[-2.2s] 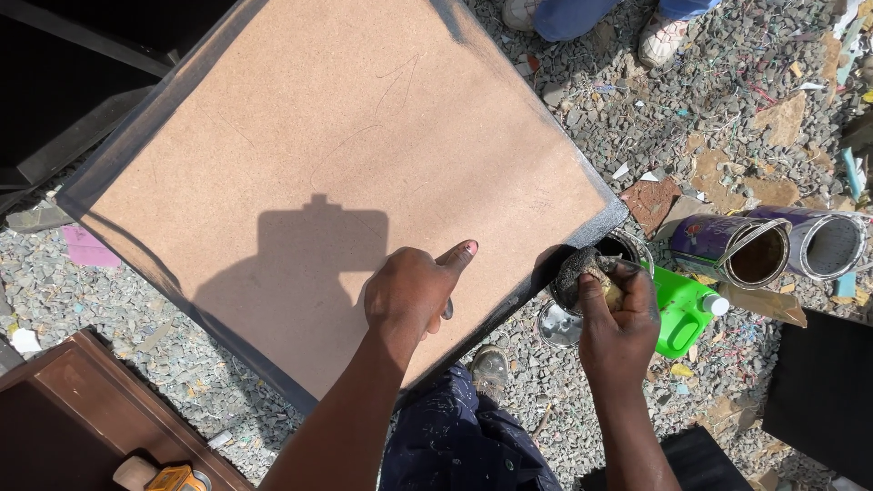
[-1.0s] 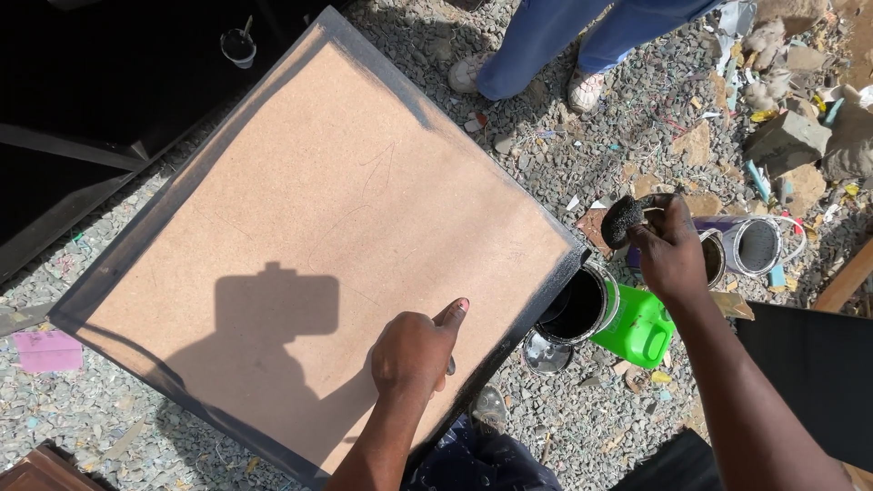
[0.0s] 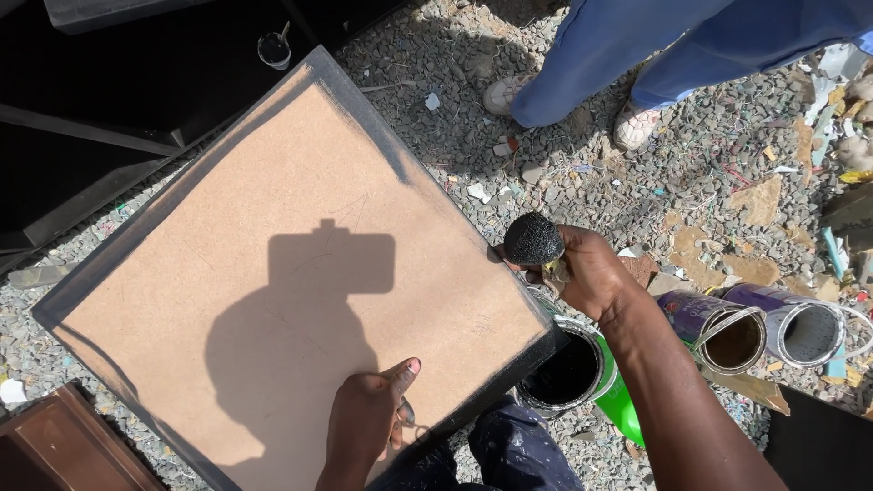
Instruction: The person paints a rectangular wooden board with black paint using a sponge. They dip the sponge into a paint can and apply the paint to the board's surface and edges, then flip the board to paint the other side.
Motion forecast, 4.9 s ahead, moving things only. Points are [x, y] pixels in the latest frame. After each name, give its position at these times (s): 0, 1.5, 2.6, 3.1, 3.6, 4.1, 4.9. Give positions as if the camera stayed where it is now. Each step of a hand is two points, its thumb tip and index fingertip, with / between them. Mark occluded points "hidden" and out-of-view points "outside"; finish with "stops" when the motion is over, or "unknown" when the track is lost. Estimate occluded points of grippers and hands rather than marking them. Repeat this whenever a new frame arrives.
paint-soaked sponge: [535, 243] [561, 340] [537, 295] [355, 75] [526, 227] [396, 99] [526, 279]
small metal piece: [405, 413] [426, 293] hidden hidden hidden hidden hidden
left hand: [417, 363]/[428, 378] [469, 276]/[425, 297] [465, 275]/[418, 293] [468, 268]/[409, 288] [460, 271]/[413, 295] [462, 269]/[411, 288] [452, 271]/[419, 296]
right hand: [540, 234]/[510, 239] [566, 336]/[560, 334] [532, 291]/[536, 283] [372, 78]/[361, 67] [539, 226]/[525, 224] [391, 102]/[371, 92] [524, 261]/[503, 272]

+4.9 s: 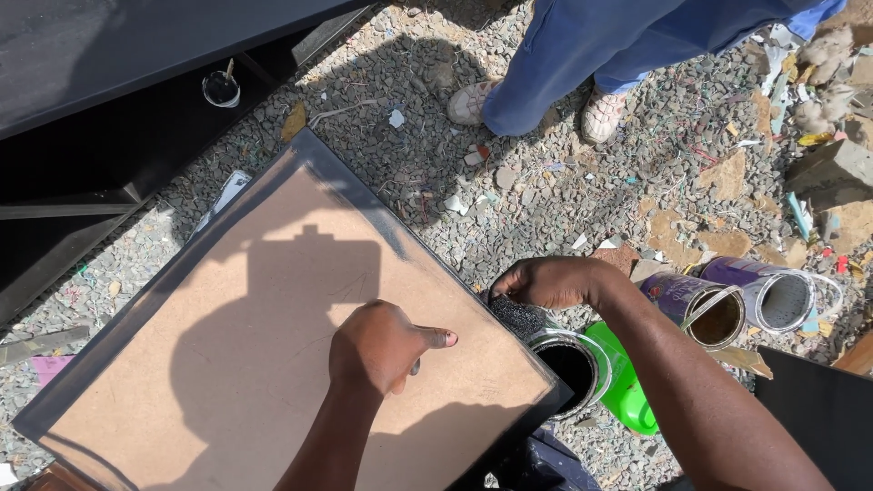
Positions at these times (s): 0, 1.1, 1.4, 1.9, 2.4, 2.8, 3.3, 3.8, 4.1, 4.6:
paint-soaked sponge: [517, 314] [566, 296] [524, 305] outside outside outside outside outside [157, 472] [164, 485]
small metal piece: hidden hidden hidden outside outside [165, 447] [137, 479] [135, 479] [171, 436] [146, 452]
left hand: [445, 336]/[415, 367] [452, 338]/[413, 369] [394, 325]/[359, 375] outside outside outside outside outside [136, 482]/[147, 455] [147, 487]/[148, 468]
right hand: [513, 296]/[494, 308] [587, 290]/[579, 299] [548, 301]/[530, 301] outside outside [180, 451]/[179, 459] [154, 490]/[149, 484] [150, 490]/[156, 488] [189, 448]/[178, 438] [162, 471]/[149, 449]

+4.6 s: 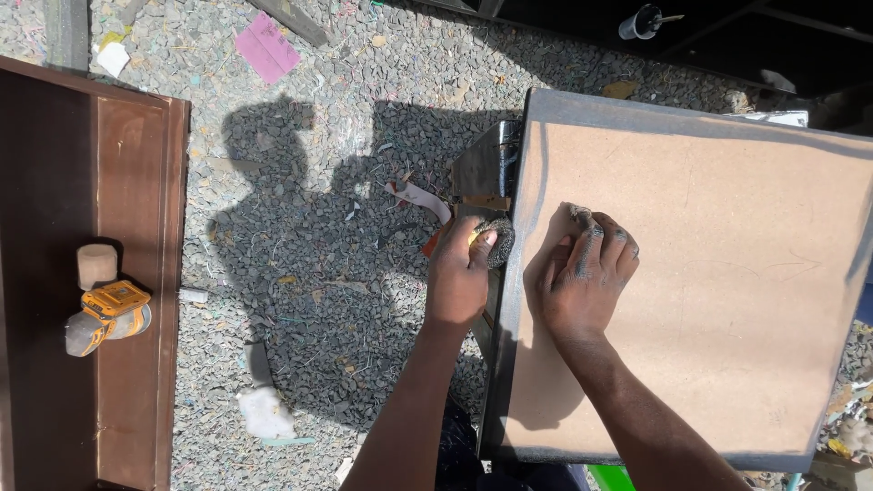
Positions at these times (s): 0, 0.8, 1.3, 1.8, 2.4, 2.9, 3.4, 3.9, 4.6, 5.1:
paint-soaked sponge: [492, 243] [492, 184] [482, 208] [473, 244] [544, 240] [731, 300] [843, 256] [837, 236] [807, 246] [804, 236]
left hand: [490, 231]/[484, 217] [492, 176]/[479, 165] [469, 200]/[470, 192] [468, 241]/[468, 232] [536, 260]/[556, 271] [706, 312]/[695, 327] [797, 249]/[764, 249] [766, 243]/[733, 238] [811, 242]/[755, 241] [821, 232]/[759, 234]
right hand: [571, 239]/[579, 214] [570, 241]/[581, 221] [569, 239]/[579, 223] [573, 239]/[583, 226] [576, 243]/[583, 228] [728, 328]/[688, 293] [845, 266]/[831, 263] [837, 252]/[841, 238] [807, 252]/[812, 231] [801, 242]/[808, 223]

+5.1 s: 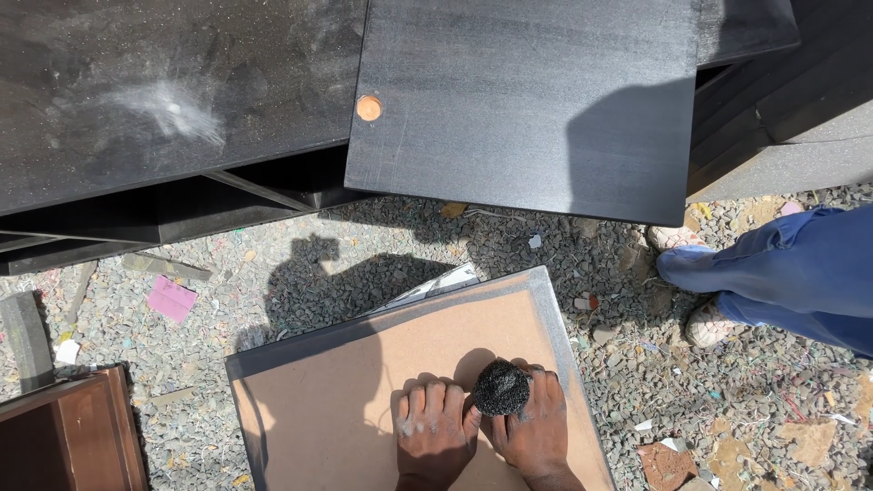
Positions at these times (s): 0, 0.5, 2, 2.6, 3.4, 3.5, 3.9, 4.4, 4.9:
paint-soaked sponge: [501, 387] [500, 387] [503, 387] [506, 386] outside outside outside outside outside
left hand: [477, 403]/[454, 404] [478, 402]/[455, 406] [480, 408]/[454, 403] [469, 398]/[455, 399] [462, 431]/[460, 438] [464, 465]/outside outside outside outside
right hand: [495, 397]/[506, 370] [493, 399]/[506, 368] [498, 395]/[507, 369] [502, 395]/[509, 373] outside outside outside outside outside

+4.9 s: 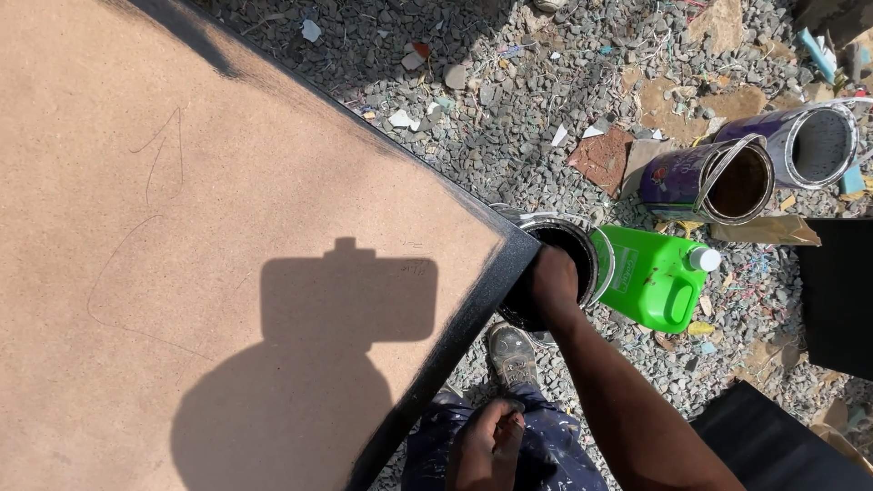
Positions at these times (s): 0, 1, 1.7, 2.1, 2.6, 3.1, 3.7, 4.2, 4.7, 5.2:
paint-soaked sponge: [535, 273] [525, 290] [529, 290] [537, 308] [463, 411] [354, 459] outside [466, 324] [420, 371] outside
left hand: [519, 413]/[526, 418] [507, 426]/[515, 425] [503, 434]/[512, 428] [460, 454]/[473, 482] [192, 385]/[195, 477] [178, 407]/[196, 476] [202, 390]/[207, 456] [206, 386]/[202, 462] [191, 398]/[209, 465] [200, 382]/[233, 409]
right hand: [546, 263]/[537, 274] [537, 275]/[530, 278] [526, 267]/[537, 272] [553, 294]/[533, 279] [494, 423]/[456, 374] [370, 466]/[373, 441] outside [477, 339]/[476, 322] [428, 391]/[417, 377] outside

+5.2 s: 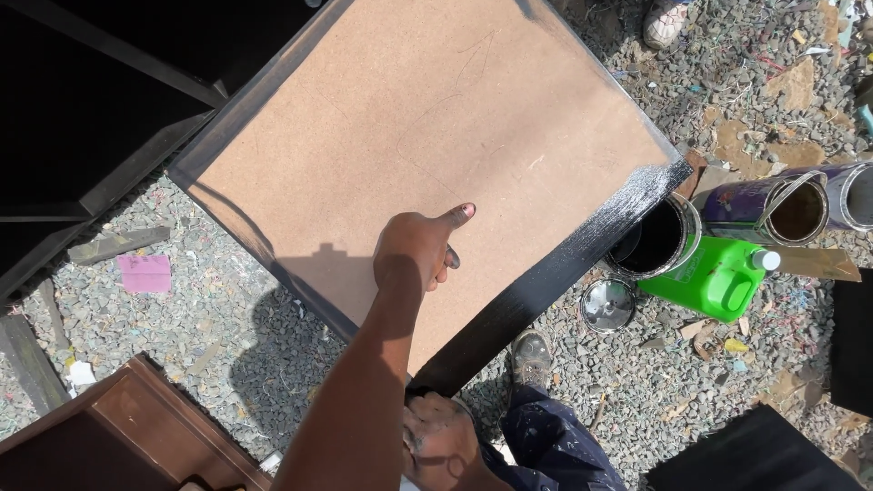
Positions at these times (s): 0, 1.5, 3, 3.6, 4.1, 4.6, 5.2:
paint-soaked sponge: [413, 400] hidden [657, 286] hidden hidden [623, 254] [690, 297]
left hand: [473, 207]/[466, 244] [461, 215]/[443, 277] [534, 322]/[536, 361] [598, 361]/[586, 357] [597, 364]/[592, 363] [606, 358]/[610, 356] [436, 239]/[430, 282]
right hand: [417, 412]/[424, 418] [448, 338]/[455, 342] [659, 278]/[660, 276] [614, 236]/[607, 238] [624, 233]/[613, 236] [627, 233]/[618, 238] [704, 287]/[673, 270]

